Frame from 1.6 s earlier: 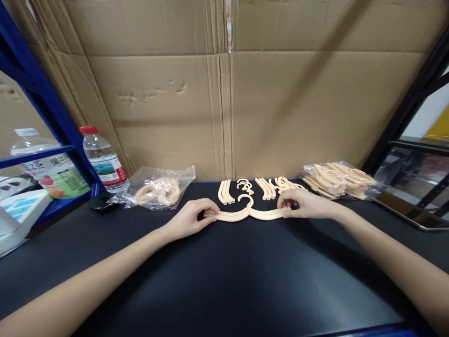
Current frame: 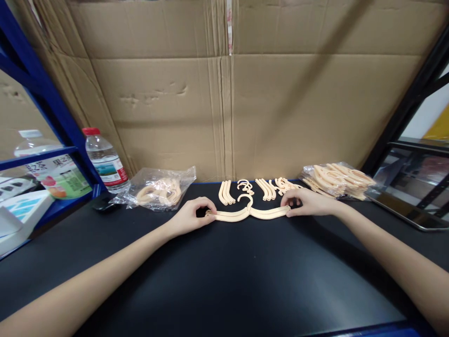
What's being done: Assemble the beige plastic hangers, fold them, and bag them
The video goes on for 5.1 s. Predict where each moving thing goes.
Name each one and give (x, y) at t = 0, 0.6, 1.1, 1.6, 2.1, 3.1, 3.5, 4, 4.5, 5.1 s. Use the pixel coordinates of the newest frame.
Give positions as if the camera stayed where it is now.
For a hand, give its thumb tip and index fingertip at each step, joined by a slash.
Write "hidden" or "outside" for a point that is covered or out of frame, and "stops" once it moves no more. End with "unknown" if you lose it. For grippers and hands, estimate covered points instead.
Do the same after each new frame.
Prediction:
beige hanger arm: (221, 194) (221, 194) (221, 194) (221, 194) (221, 193) (227, 202) (228, 225) (227, 225) stops
beige hanger hook: (243, 182) (243, 182) (243, 182) (242, 183) (243, 184) (267, 185) (266, 200) (261, 207) (259, 208) (258, 208)
left hand: (215, 216)/(216, 216) (214, 215)/(215, 215) (212, 204)/(213, 203) (219, 193)/(216, 190) (219, 193)/(216, 189) (233, 204)/(232, 201) (243, 230)/(235, 230) stops
right hand: (287, 215)/(284, 211) (287, 217)/(284, 211) (277, 191)/(278, 195) (246, 181)/(249, 179) (242, 181)/(245, 180) (262, 199)/(265, 199) (256, 220)/(256, 218) (254, 224)/(253, 225) stops

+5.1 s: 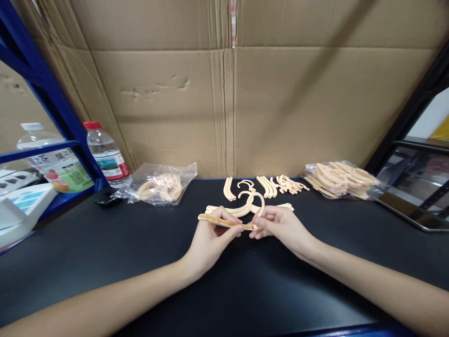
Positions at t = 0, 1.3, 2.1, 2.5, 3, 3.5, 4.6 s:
beige hanger arm: (225, 223) (229, 212) (227, 210) (224, 210) (222, 212) (222, 213) (215, 207)
beige hanger hook: (259, 204) (244, 204) (251, 199) (249, 198) (242, 211) (241, 214) (246, 187)
beige hanger arm: (263, 185) (263, 185) (268, 184) (270, 179) (271, 195) (263, 201) (273, 209)
left hand: (243, 226)/(237, 228) (252, 225)/(242, 221) (250, 219)/(239, 220) (252, 226)/(238, 221) (251, 229)/(235, 221) (251, 230)/(237, 224) (231, 210)/(224, 208)
right hand: (252, 220)/(254, 224) (257, 209)/(256, 212) (275, 176)/(267, 176) (276, 186)/(271, 187) (259, 213)/(259, 187) (253, 225)/(247, 208) (280, 211)/(282, 204)

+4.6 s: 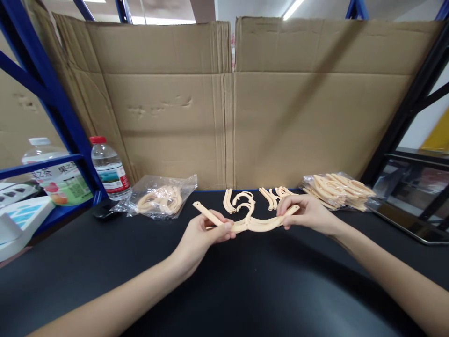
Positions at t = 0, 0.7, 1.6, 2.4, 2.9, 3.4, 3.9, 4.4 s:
beige hanger arm: (217, 222) (231, 237) (234, 234) (230, 235) (230, 233) (227, 234) stops
beige hanger hook: (247, 201) (252, 214) (248, 212) (247, 213) (248, 211) stops
beige hanger arm: (274, 224) (272, 234) (268, 234) (266, 235) (267, 232) (267, 231) stops
left hand: (233, 224)/(226, 222) (219, 235)/(217, 239) (212, 235)/(214, 236) (205, 238)/(211, 239) (209, 234)/(211, 237) (209, 231)/(210, 235) (208, 229)/(209, 233) (221, 201)/(220, 200)
right hand: (281, 224)/(283, 218) (281, 233)/(282, 232) (279, 233)/(279, 230) (279, 234)/(280, 231) (280, 232)/(281, 230) (280, 229)/(281, 227) (280, 228)/(280, 224) (261, 196)/(256, 194)

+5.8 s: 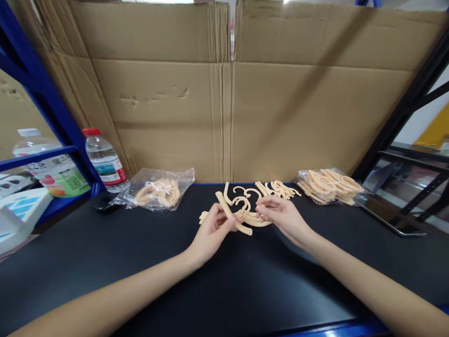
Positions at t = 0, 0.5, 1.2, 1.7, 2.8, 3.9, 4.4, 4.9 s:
beige hanger arm: (230, 216) (226, 223) (227, 233) (226, 232) (221, 221) (220, 223) (223, 223) (225, 226)
beige hanger hook: (255, 194) (265, 204) (254, 208) (262, 217) (263, 221) (251, 212) (242, 213) (245, 223)
beige hanger arm: (262, 189) (262, 189) (262, 189) (262, 189) (264, 190) (259, 196) (258, 208) (255, 216)
left hand: (237, 216)/(233, 214) (239, 224)/(227, 223) (239, 232)/(233, 234) (243, 234)/(233, 236) (244, 231)/(234, 232) (247, 234)/(230, 230) (250, 236)/(246, 229) (253, 240)/(249, 239)
right hand: (259, 208)/(257, 204) (254, 219)/(255, 209) (251, 220)/(253, 226) (253, 221)/(257, 227) (267, 195)/(262, 193) (265, 208)/(264, 206) (255, 226)/(253, 220) (253, 232)/(252, 228)

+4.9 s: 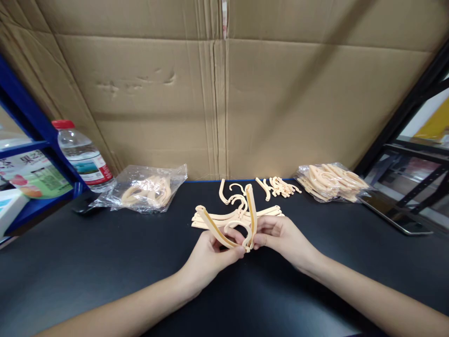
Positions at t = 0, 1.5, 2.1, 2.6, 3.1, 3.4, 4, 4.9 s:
beige hanger arm: (215, 223) (215, 223) (215, 223) (227, 224) (229, 217) (223, 217) (224, 217) (221, 217)
beige hanger arm: (259, 224) (259, 224) (259, 224) (253, 221) (253, 215) (260, 215) stops
beige hanger arm: (217, 233) (214, 214) (220, 235) (229, 232) (229, 223) (222, 223) stops
beige hanger hook: (241, 227) (241, 200) (241, 206) (242, 205) (242, 197) stops
beige hanger arm: (253, 217) (266, 221) (261, 231) (253, 228) (252, 221) (261, 222) stops
left hand: (249, 250)/(244, 247) (217, 217)/(212, 211) (206, 235)/(209, 235) (232, 246)/(232, 216) (224, 227)/(231, 209) (216, 226)/(222, 207) (210, 222)/(220, 211) (204, 211)/(209, 204)
right hand: (250, 240)/(248, 235) (274, 224)/(275, 218) (270, 230)/(270, 229) (257, 230)/(248, 214) (257, 223)/(247, 208) (265, 226)/(257, 205) (270, 220)/(263, 206) (271, 224)/(264, 206)

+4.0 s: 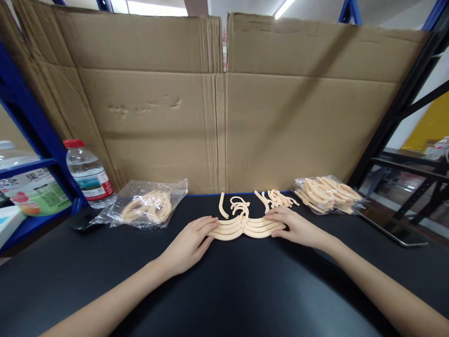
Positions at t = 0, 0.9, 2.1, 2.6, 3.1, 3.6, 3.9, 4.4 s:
beige hanger arm: (221, 206) (221, 206) (221, 206) (221, 206) (219, 207) (227, 213) (234, 243) (222, 241)
beige hanger hook: (239, 198) (239, 198) (239, 198) (239, 199) (244, 184) (257, 200) (256, 214) (260, 224)
left hand: (211, 237)/(221, 225) (206, 226)/(211, 219) (201, 219)/(206, 212) (220, 200)/(215, 197) (221, 201)/(218, 197) (229, 209)/(229, 210) (238, 237)/(234, 233) (239, 247)/(229, 239)
right hand: (271, 234)/(263, 220) (272, 238)/(265, 220) (278, 203)/(282, 211) (239, 194)/(240, 190) (242, 182)/(243, 180) (255, 212)/(254, 209) (255, 224)/(253, 226) (251, 241)/(253, 235)

